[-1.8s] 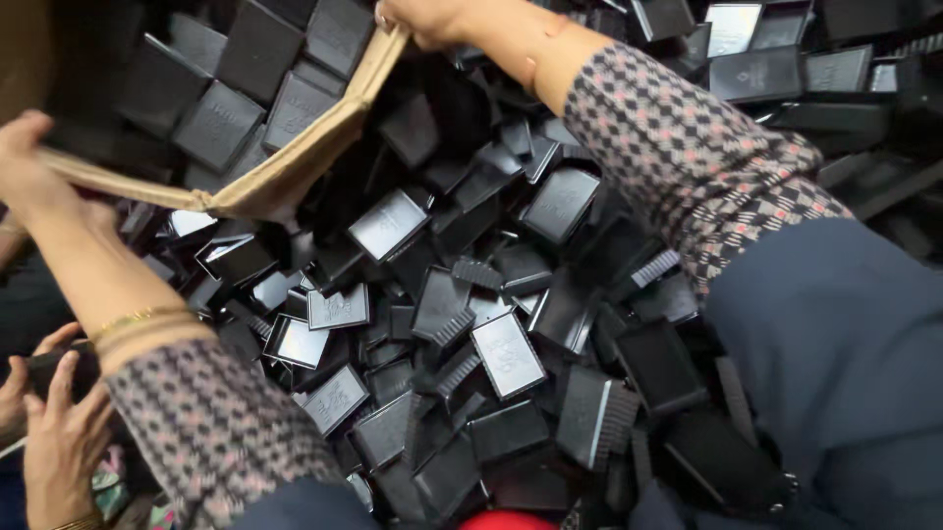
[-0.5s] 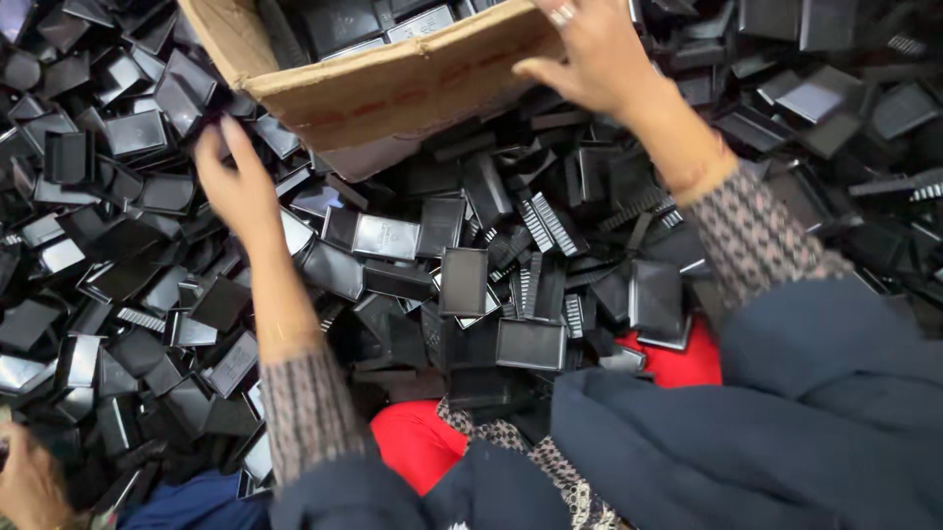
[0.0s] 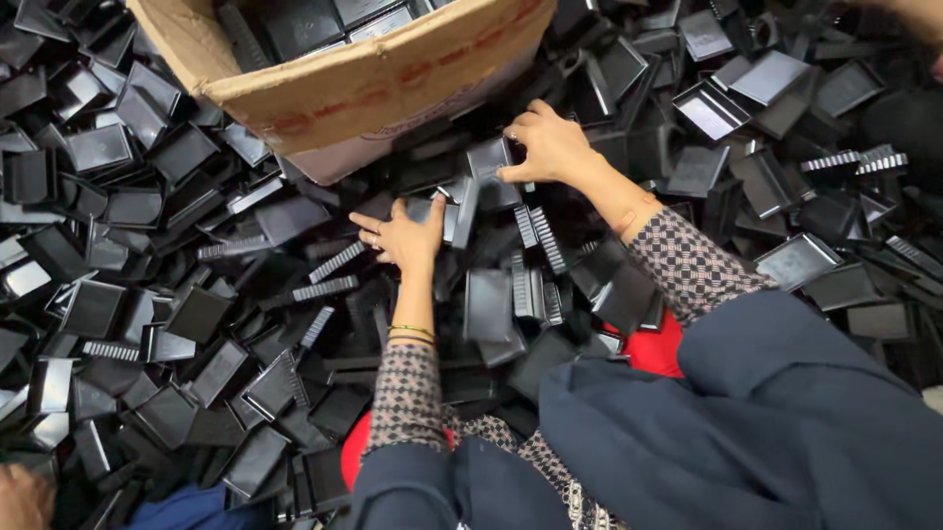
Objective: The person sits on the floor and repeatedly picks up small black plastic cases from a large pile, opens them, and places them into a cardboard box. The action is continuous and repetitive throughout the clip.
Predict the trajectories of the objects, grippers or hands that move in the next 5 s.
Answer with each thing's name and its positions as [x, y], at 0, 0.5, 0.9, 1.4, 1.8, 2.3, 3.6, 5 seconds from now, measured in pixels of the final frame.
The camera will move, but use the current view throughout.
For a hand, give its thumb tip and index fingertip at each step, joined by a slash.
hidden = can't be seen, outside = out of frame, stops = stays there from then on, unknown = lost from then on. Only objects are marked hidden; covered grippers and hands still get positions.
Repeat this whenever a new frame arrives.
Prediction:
black plastic case half: hidden [380, 276] [418, 373] [482, 319] [468, 343] [476, 383] hidden hidden
ribbed black plastic case half: hidden [511, 133] [518, 299] [494, 308] [477, 324] [477, 372] hidden hidden
black plastic case half: hidden hidden hidden hidden hidden hidden [459, 386] [531, 147]
ribbed black plastic case half: hidden hidden hidden hidden hidden hidden [506, 267] [531, 147]
left hand: [441, 199]/[400, 198] [403, 265]/[389, 260] [409, 358]/[389, 335] [475, 305]/[481, 294] [412, 313]/[444, 278] [404, 356]/[437, 351] [420, 349]/[435, 331] [327, 353]/[337, 327]
right hand: [492, 181]/[497, 136] [517, 152]/[519, 131] [512, 321]/[514, 294] [514, 325]/[504, 284] [496, 351]/[484, 309] [507, 382]/[491, 349] [526, 275]/[510, 259] [492, 215]/[464, 188]

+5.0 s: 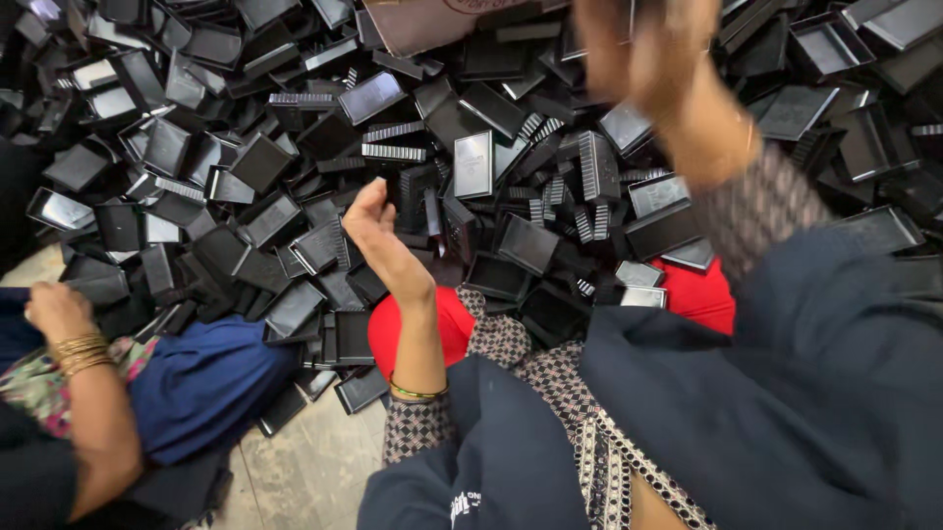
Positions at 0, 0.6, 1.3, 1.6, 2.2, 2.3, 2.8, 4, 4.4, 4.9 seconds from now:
black plastic case half: [417, 191] [438, 155] [501, 226] [498, 230] [507, 257] [500, 261] hidden hidden hidden hidden
ribbed black plastic case half: [597, 165] [580, 153] [513, 217] [507, 221] [512, 243] [503, 247] hidden hidden hidden hidden
black plastic case half: hidden hidden hidden hidden hidden hidden [469, 230] [469, 196] [477, 242] [486, 241]
ribbed black plastic case half: hidden hidden [485, 164] [485, 164] [485, 164] [485, 164] [481, 168] [506, 222] [502, 249] [494, 245]
left hand: [376, 212]/[388, 195] [465, 158]/[412, 135] [467, 202]/[502, 192] [453, 207]/[473, 184] [465, 217]/[470, 228] [470, 242]/[465, 232] [413, 261]/[436, 251] [486, 218]/[493, 214] [419, 226]/[454, 205] [493, 229]/[470, 195]
right hand: [566, 92]/[544, 57] [565, 164]/[589, 146] [521, 242]/[519, 199] [517, 246]/[513, 213] [524, 276]/[523, 237] [531, 271]/[522, 231] [487, 182]/[496, 155] [527, 229]/[522, 205] [508, 271]/[505, 232] [512, 254]/[499, 230]

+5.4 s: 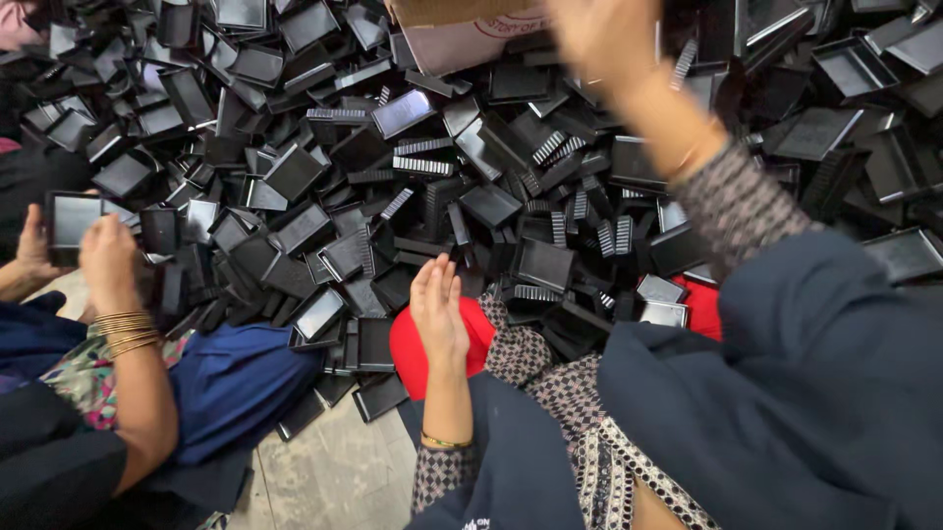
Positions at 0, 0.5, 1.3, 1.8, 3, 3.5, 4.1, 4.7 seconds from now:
black plastic case half: hidden [471, 276] [483, 260] [493, 251] hidden hidden hidden hidden
ribbed black plastic case half: hidden [504, 144] [488, 142] [515, 258] hidden hidden hidden hidden
black plastic case half: hidden hidden hidden hidden [471, 230] [470, 236] [451, 319] [505, 252]
ribbed black plastic case half: hidden hidden hidden hidden hidden hidden [451, 219] [516, 238]
left hand: [435, 271]/[433, 259] [451, 253]/[448, 242] [429, 241]/[458, 222] [444, 245]/[473, 220] [424, 241]/[411, 217] [441, 265]/[449, 256] [428, 284]/[427, 282] [460, 225]/[495, 206]
right hand: [505, 89]/[525, 82] [482, 243]/[487, 234] [484, 174]/[499, 129] [510, 283]/[507, 244] [538, 111]/[547, 74] [485, 232]/[492, 225] [471, 225]/[467, 206] [527, 257]/[523, 222]

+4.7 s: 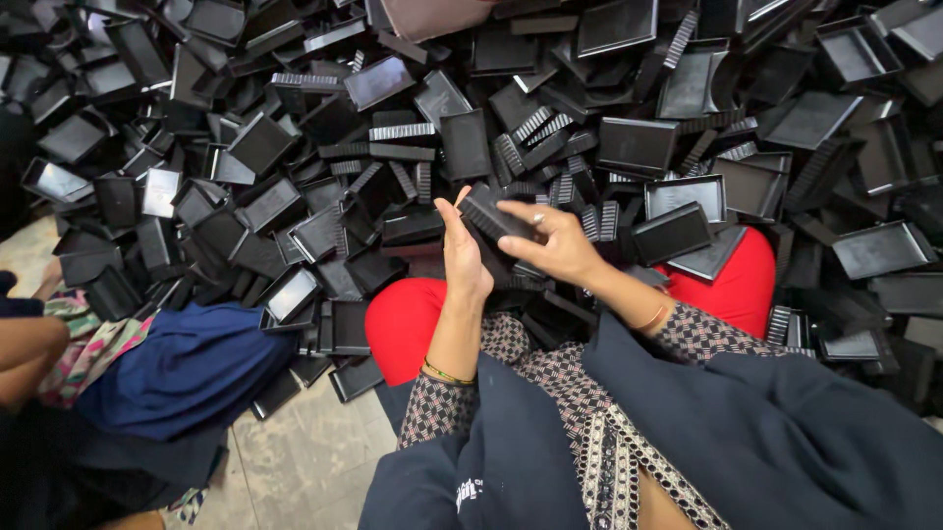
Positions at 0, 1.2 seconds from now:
left hand: [440, 205]/[477, 185] [409, 217]/[438, 205]
right hand: [509, 242]/[506, 204] [591, 64]/[614, 26]

